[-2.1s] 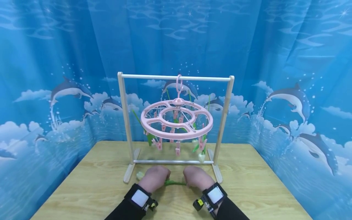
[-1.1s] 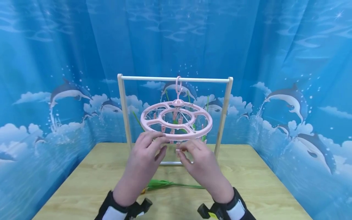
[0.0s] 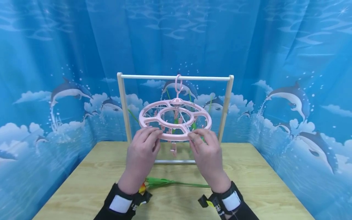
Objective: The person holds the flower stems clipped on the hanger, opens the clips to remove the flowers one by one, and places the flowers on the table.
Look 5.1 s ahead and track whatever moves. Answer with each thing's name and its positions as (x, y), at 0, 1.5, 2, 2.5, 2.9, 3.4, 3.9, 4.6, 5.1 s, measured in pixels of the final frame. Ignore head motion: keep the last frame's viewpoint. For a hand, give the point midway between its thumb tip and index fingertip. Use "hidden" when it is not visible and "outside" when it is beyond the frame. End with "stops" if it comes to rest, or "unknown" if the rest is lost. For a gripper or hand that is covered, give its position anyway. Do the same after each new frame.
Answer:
white tulip with green stem: hidden (205, 128) (203, 145) (198, 146) (197, 145) (196, 146) (192, 145) (186, 147) (185, 150)
left hand: (161, 136) (167, 138) (160, 135) (165, 139) (163, 137) (164, 138) (167, 140) (164, 138) (164, 138)

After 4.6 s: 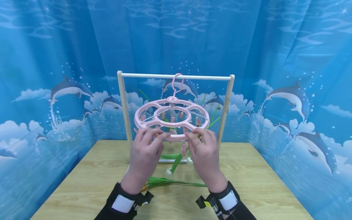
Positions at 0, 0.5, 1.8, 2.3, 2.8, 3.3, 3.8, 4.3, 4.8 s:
white tulip with green stem: (186, 146) (185, 149) (175, 152) (176, 152) (173, 152) (174, 152) stops
left hand: (164, 137) (164, 137) (163, 136) (163, 136) (163, 135) (164, 136) (172, 152) stops
right hand: (186, 136) (190, 134) (195, 131) (195, 131) (190, 133) (194, 132) (196, 131) (196, 131) (189, 136)

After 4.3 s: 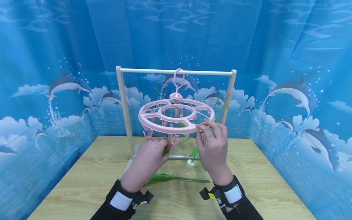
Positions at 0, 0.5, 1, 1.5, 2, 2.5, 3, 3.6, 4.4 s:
white tulip with green stem: (175, 146) (176, 147) (175, 147) (176, 148) (176, 149) (176, 149) (174, 147) (174, 148) (174, 153)
right hand: (197, 128) (190, 134) (180, 141) (181, 146) (183, 143) (182, 138) (184, 143) (186, 152) (184, 154)

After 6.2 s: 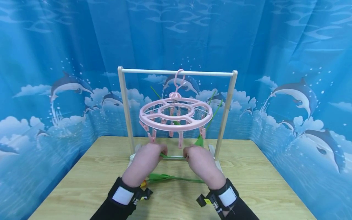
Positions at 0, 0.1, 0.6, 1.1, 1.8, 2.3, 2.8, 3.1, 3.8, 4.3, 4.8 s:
white tulip with green stem: (175, 158) (175, 158) (175, 159) (175, 161) (174, 164) (174, 167) (173, 171) (174, 173) (174, 175) (173, 178) (173, 178)
left hand: (164, 157) (164, 157) (165, 158) (165, 160) (163, 164) (163, 167) (162, 170) (162, 171) stops
right hand: (184, 159) (183, 159) (184, 160) (183, 163) (182, 165) (183, 167) (181, 170) (181, 171) (180, 174) stops

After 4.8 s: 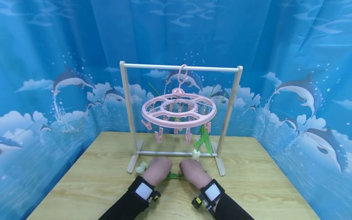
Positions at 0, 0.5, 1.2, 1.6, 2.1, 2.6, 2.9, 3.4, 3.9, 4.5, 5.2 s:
left hand: (164, 169) (164, 171) (168, 170) (177, 159) (165, 130) (167, 130) (170, 134) (162, 128) (164, 130) (159, 126) (171, 132)
right hand: (182, 172) (184, 170) (180, 171) (175, 155) (186, 134) (183, 133) (188, 130) (192, 129) (189, 131) (194, 129) (193, 129)

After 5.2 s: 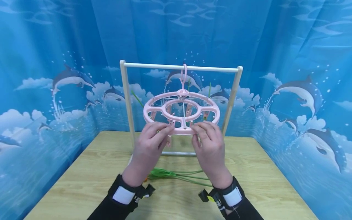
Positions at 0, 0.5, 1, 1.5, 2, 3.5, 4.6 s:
left hand: (172, 131) (161, 126) (168, 130) (162, 126) (170, 130) (164, 127) (165, 127)

